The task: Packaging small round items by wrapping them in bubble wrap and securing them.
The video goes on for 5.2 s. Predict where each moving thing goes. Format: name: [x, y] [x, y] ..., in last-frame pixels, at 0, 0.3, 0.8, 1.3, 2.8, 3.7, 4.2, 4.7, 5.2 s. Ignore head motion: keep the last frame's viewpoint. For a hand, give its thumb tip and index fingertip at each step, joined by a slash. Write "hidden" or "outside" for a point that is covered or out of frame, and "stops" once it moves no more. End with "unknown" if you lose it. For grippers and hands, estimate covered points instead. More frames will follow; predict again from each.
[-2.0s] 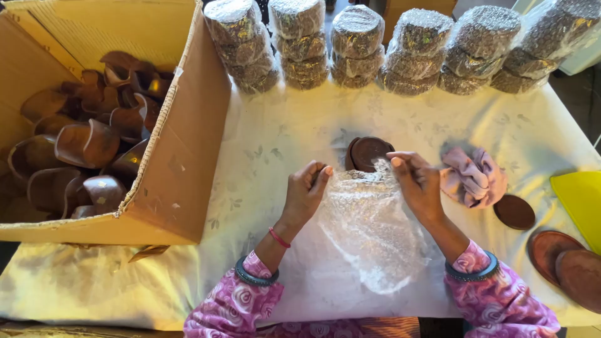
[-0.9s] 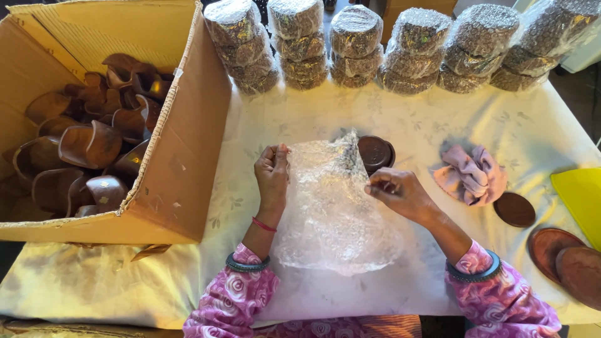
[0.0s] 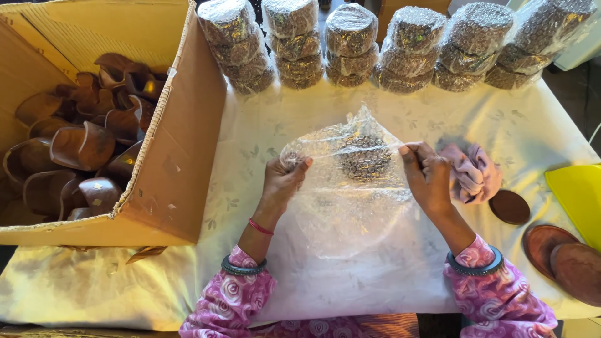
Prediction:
clear bubble wrap sheet: [349, 183] [352, 185] [362, 191] [362, 194] [359, 188] [368, 194] [367, 191] [360, 199] [342, 201]
left hand: [310, 160]/[302, 171] [292, 151]/[285, 146] [350, 211]/[346, 206] [339, 214]/[328, 179] [329, 190]/[320, 184] [341, 202]/[334, 172] [339, 190]/[335, 174] [334, 195]/[338, 177] [350, 197]/[359, 192]
right hand: [403, 148]/[404, 154] [403, 147]/[404, 153] [402, 152]/[402, 155] [375, 177]/[381, 172] [388, 159]/[398, 161] [400, 162]/[404, 156] [399, 156]/[407, 157] [380, 171]/[387, 172] [350, 221]/[343, 204]

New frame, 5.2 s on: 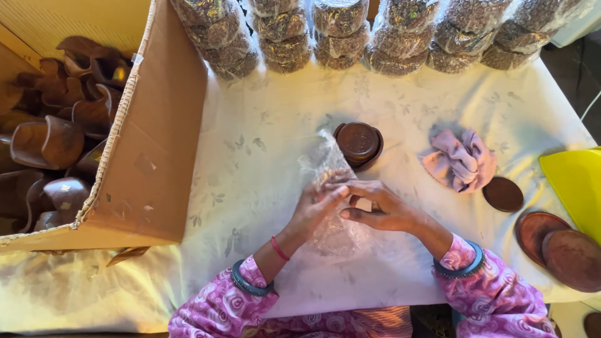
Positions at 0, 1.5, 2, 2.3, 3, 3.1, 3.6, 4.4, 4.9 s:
clear bubble wrap sheet: [334, 192] [351, 148] [369, 138] [368, 100] [350, 132] [350, 143] stops
left hand: [343, 189]/[352, 183] [308, 130]/[315, 127] [318, 119]/[320, 115] [318, 128]/[316, 129] [313, 122]/[315, 115] [311, 120]/[312, 113] [314, 120]/[313, 108] [312, 119]/[310, 105] [309, 118]/[306, 105]
right hand: [342, 214]/[336, 196] [404, 132]/[413, 98] [408, 130]/[414, 112] [407, 132]/[413, 105] [395, 152]/[392, 146] [396, 157]/[391, 152] [394, 165]/[381, 150] [372, 162]/[382, 118] [372, 163]/[374, 121]

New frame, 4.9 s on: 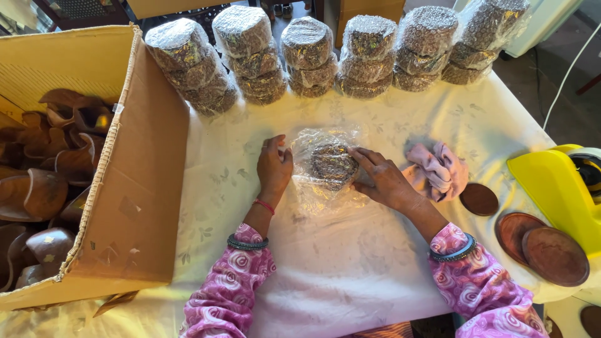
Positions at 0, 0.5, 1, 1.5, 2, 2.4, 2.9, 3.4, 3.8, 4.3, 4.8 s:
left hand: [289, 150]/[284, 138] [342, 168]/[336, 143] [328, 196]/[323, 139] [353, 189]/[344, 138] [351, 190]/[345, 145] [347, 190]/[333, 129] [333, 195]/[314, 130] [332, 201]/[317, 145] [332, 193]/[319, 146] [322, 153]/[315, 148] [318, 152]/[314, 154]
right hand: [354, 188]/[350, 148] [354, 188]/[350, 147] [353, 187]/[355, 146] [357, 188]/[359, 153] [340, 148]/[341, 120] [336, 161]/[347, 128] [340, 196]/[342, 130] [344, 199]/[354, 140] [343, 193]/[351, 140] [360, 149]/[355, 152] [348, 159]/[347, 162]

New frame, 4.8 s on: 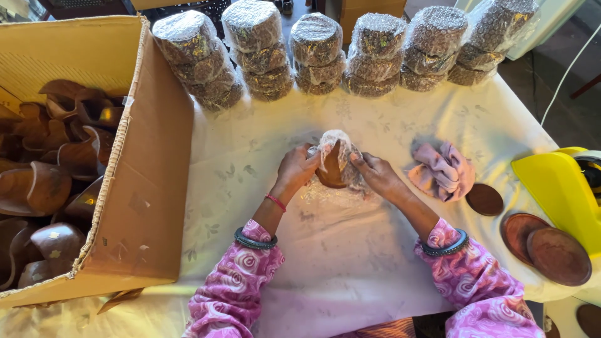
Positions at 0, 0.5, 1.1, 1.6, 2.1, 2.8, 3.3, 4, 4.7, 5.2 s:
clear bubble wrap sheet: [336, 163] [337, 158] [333, 154] [333, 156] [331, 154] [331, 148] stops
left hand: [324, 148]/[320, 151] [305, 131]/[311, 137] [324, 142]/[328, 144] [329, 147]/[325, 142] [341, 153]/[328, 131] [330, 147]/[326, 132] [331, 167]/[329, 161] [334, 167]/[337, 157] [339, 174]/[341, 164] [338, 170]/[337, 166]
right hand: [354, 156]/[352, 159] [369, 144]/[361, 144] [357, 155]/[350, 141] [347, 165]/[352, 135] [325, 195]/[336, 150] [337, 168]/[338, 149] [340, 166]/[340, 149] [339, 160]/[342, 147] [344, 158]/[343, 146] [342, 152]/[342, 150]

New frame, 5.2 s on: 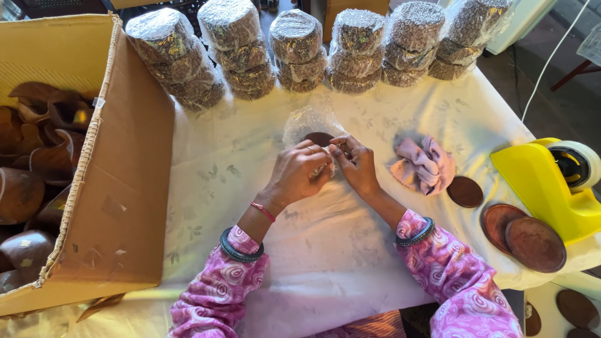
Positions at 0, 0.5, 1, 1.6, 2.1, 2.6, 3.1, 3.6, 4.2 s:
clear bubble wrap sheet: [318, 143] [321, 143] [321, 142] [325, 139] [316, 143] [315, 143] [314, 143] [311, 147] [307, 147]
left hand: [328, 165]/[327, 162] [321, 165]/[325, 160] [323, 164]/[325, 156] [330, 167]/[332, 150] [329, 169]/[332, 150] [330, 171]/[324, 156] [328, 171]/[324, 154] [324, 164]/[311, 142] [297, 153]/[282, 133]
right hand: [332, 147]/[333, 146] [349, 144]/[346, 136] [333, 154]/[338, 153] [360, 130]/[386, 113] [339, 146]/[337, 145] [335, 156]/[329, 146] [331, 157]/[325, 146] [324, 152]/[323, 143] [327, 154]/[321, 146]

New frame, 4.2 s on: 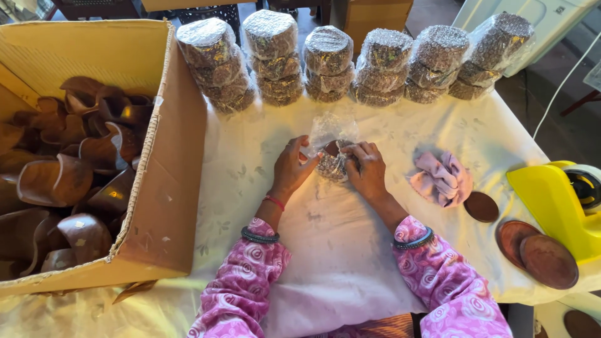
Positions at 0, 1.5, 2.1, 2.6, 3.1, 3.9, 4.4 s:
left hand: [321, 157]/[307, 137] [325, 145]/[311, 126] [310, 139]/[298, 126] [322, 137]/[312, 131] [303, 137]/[305, 138] [326, 152]/[326, 148] [331, 161]/[334, 154]
right hand: [351, 160]/[345, 151] [330, 161]/[340, 151] [336, 162]/[332, 156] [337, 162]/[335, 156] [337, 162]/[334, 157] [332, 160]/[337, 154] [334, 161]/[338, 153]

